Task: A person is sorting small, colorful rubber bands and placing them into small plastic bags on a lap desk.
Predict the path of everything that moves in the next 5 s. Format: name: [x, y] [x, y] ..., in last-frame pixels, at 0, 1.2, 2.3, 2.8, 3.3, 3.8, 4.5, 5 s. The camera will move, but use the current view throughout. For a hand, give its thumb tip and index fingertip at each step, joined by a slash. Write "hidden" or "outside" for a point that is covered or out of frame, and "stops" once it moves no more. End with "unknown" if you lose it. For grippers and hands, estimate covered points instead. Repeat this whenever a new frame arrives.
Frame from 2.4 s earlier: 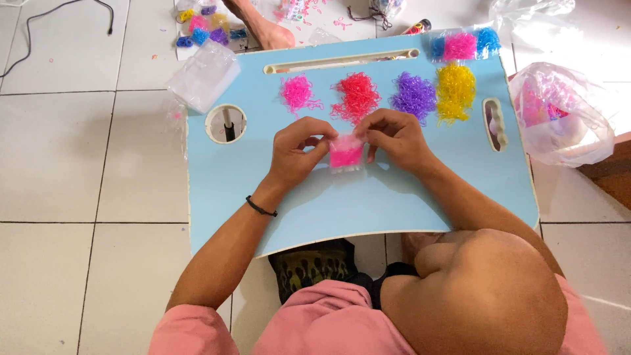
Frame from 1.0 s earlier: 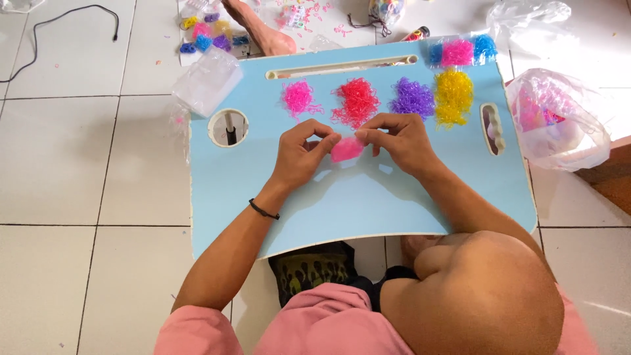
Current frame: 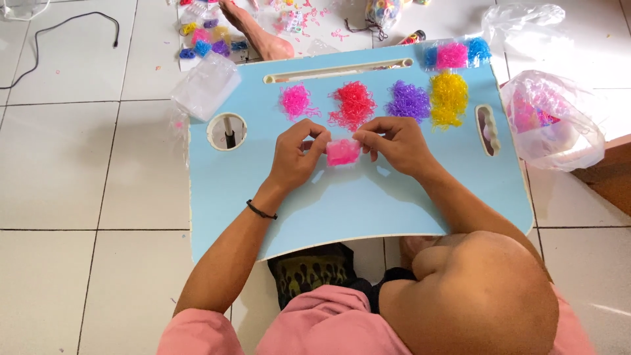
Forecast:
small bag of pink rubber bands: [342, 152] [350, 150] [366, 136] [358, 147] [351, 151] [357, 140] [356, 151] [344, 151]
left hand: [326, 134]/[330, 140] [341, 140]/[339, 142] [316, 128]/[321, 132] [339, 144]/[339, 140] [337, 140]/[337, 139] [320, 128]/[323, 133] [346, 143]/[346, 145] [336, 142]/[336, 145]
right hand: [360, 135]/[357, 137] [361, 139]/[359, 136] [376, 117]/[376, 120] [369, 129]/[368, 130] [361, 137]/[361, 136] [366, 128]/[369, 128] [366, 135]/[367, 134] [356, 147]/[358, 135]

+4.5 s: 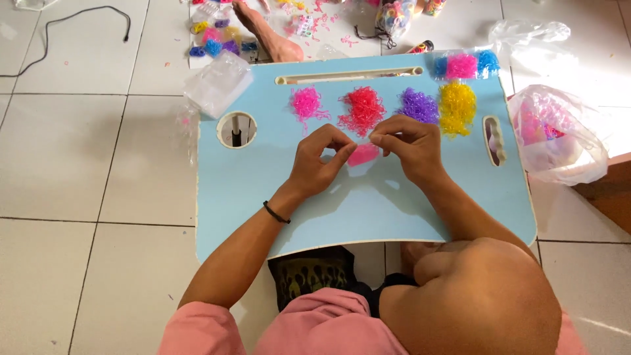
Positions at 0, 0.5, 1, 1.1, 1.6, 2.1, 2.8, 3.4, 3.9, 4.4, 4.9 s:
small bag of pink rubber bands: [363, 154] [351, 153] [364, 148] [365, 147] [363, 181] [357, 145] [420, 70] stops
small bag of pink rubber bands: [461, 66] [461, 66] [461, 66] [461, 66] [461, 66] [461, 66] [461, 66] [461, 66] [459, 69] [430, 70] [429, 65]
left hand: [355, 145]/[355, 147] [345, 144]/[344, 147] [346, 146]/[345, 147] [346, 145]/[345, 146] [361, 168]/[371, 156] [344, 140]/[343, 136] [343, 141]/[343, 132] [342, 143]/[342, 132] [345, 144]/[345, 135] stops
right hand: [373, 139]/[375, 137] [363, 149]/[365, 138] [374, 135]/[377, 133] [377, 133]/[379, 132] [364, 160]/[362, 162] [372, 142]/[368, 124] [432, 67]/[440, 55] [465, 60]/[470, 45] [465, 61]/[456, 39] [431, 62]/[417, 36] [429, 83]/[414, 48]

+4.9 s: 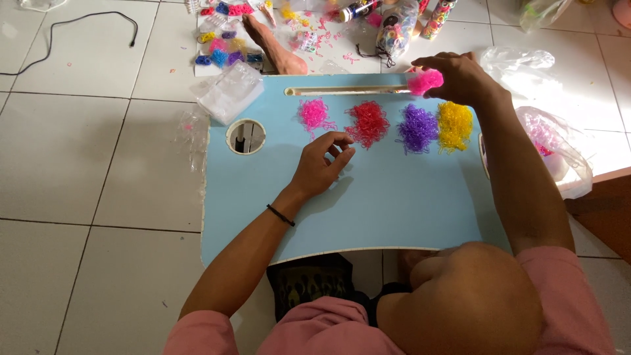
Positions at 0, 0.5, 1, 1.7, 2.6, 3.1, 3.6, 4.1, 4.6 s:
small clear plastic bag: hidden hidden hidden hidden [221, 154] [361, 171] [365, 169] [362, 172] [367, 175]
left hand: [353, 153]/[352, 144] [351, 149]/[351, 146] [164, 92]/[175, 92] [190, 165]/[175, 162] [198, 143]/[205, 126] [346, 163]/[347, 161] [350, 157]/[341, 176] [368, 186]/[357, 162] [366, 185]/[364, 174]
right hand: [428, 97]/[414, 64] [399, 126]/[401, 130] [353, 181]/[370, 192] [347, 183]/[365, 193] [362, 179]/[366, 182] [377, 165]/[374, 168] [377, 173]/[385, 139] [367, 178]/[368, 157] [362, 181]/[370, 162]

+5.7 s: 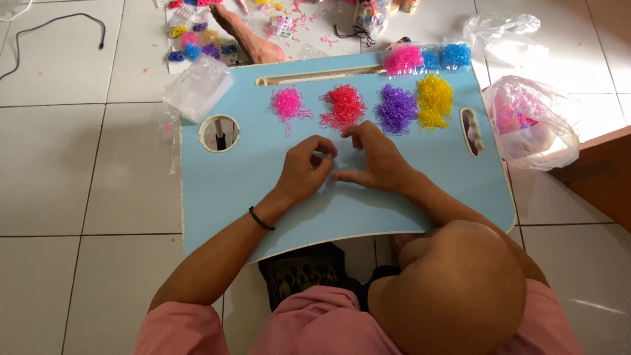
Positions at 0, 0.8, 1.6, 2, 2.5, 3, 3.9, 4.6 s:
small clear plastic bag: [342, 163] [347, 171] [336, 146] [337, 141] [342, 148] [344, 162] [338, 140] [341, 133]
pinch of pink rubber bands: hidden hidden hidden hidden hidden hidden [285, 107] [273, 100]
left hand: [331, 156]/[333, 153] [337, 155]/[332, 147] [328, 141]/[324, 147] [329, 149]/[324, 149] [328, 153]/[328, 155] [344, 179]/[342, 174] [289, 116]/[284, 106] [271, 101]/[271, 102]
right hand: [334, 176]/[345, 134] [350, 157]/[346, 157] [352, 159]/[347, 130] [357, 154]/[347, 130] [362, 153]/[349, 128] [333, 185]/[330, 133] [332, 149]/[341, 133] [335, 140]/[345, 126]

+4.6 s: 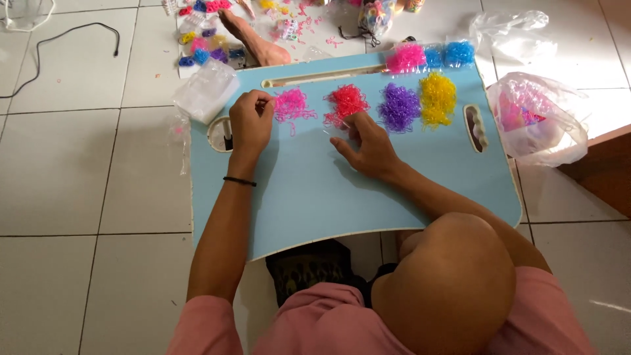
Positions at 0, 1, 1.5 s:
pinch of pink rubber bands: [274, 103] [339, 125] [345, 127]
left hand: [272, 104]/[272, 104] [334, 116]/[340, 119] [339, 122]/[345, 121]

